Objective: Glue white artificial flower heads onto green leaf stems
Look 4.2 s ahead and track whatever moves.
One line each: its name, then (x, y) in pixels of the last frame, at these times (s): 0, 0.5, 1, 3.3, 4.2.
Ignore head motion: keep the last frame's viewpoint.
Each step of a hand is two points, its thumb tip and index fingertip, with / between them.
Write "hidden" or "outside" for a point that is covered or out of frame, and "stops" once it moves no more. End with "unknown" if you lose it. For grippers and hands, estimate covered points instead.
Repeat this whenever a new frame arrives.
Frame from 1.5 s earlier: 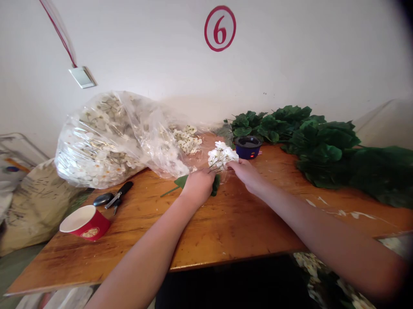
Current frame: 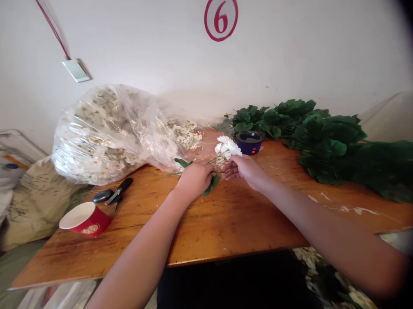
green leaf stem with white flowers: (210, 167) (209, 169) (206, 178) (204, 173) (198, 176)
left hand: (212, 173)/(212, 177) (216, 176)/(217, 177) (221, 183)/(213, 188) (218, 179)/(214, 180) (207, 171)/(210, 166)
right hand: (228, 161)/(227, 163) (228, 162)/(228, 163) (227, 167)/(229, 175) unknown

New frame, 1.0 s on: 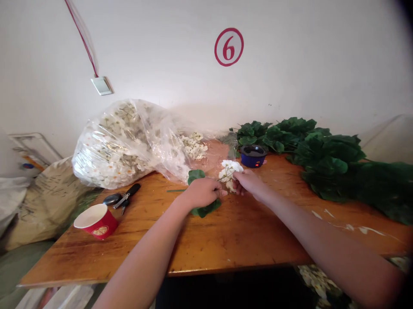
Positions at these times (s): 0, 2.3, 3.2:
left hand: (226, 193)/(219, 197) (224, 189)/(219, 190) (213, 181)/(215, 176)

